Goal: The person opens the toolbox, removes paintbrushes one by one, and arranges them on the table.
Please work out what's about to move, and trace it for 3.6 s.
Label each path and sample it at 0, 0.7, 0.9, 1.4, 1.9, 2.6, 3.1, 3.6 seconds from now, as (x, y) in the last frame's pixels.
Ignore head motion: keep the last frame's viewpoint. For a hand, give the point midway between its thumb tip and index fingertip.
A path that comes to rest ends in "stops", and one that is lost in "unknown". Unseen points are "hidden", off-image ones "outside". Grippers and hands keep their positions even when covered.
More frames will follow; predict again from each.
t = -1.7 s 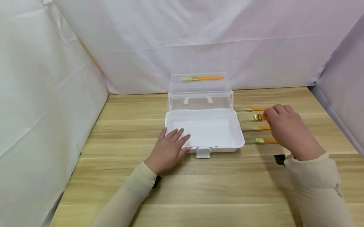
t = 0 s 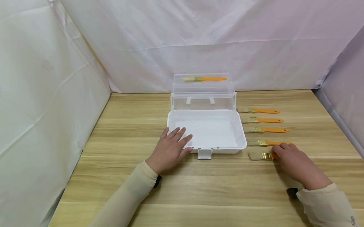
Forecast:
right hand: (277, 157) (279, 158) (280, 156) (279, 149) (275, 141) (259, 127) (249, 113) unknown

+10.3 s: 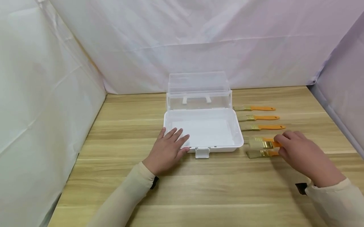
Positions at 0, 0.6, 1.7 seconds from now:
orange-handled paintbrush: (275, 144) (277, 165) hidden
right hand: (281, 147) (281, 168) unknown

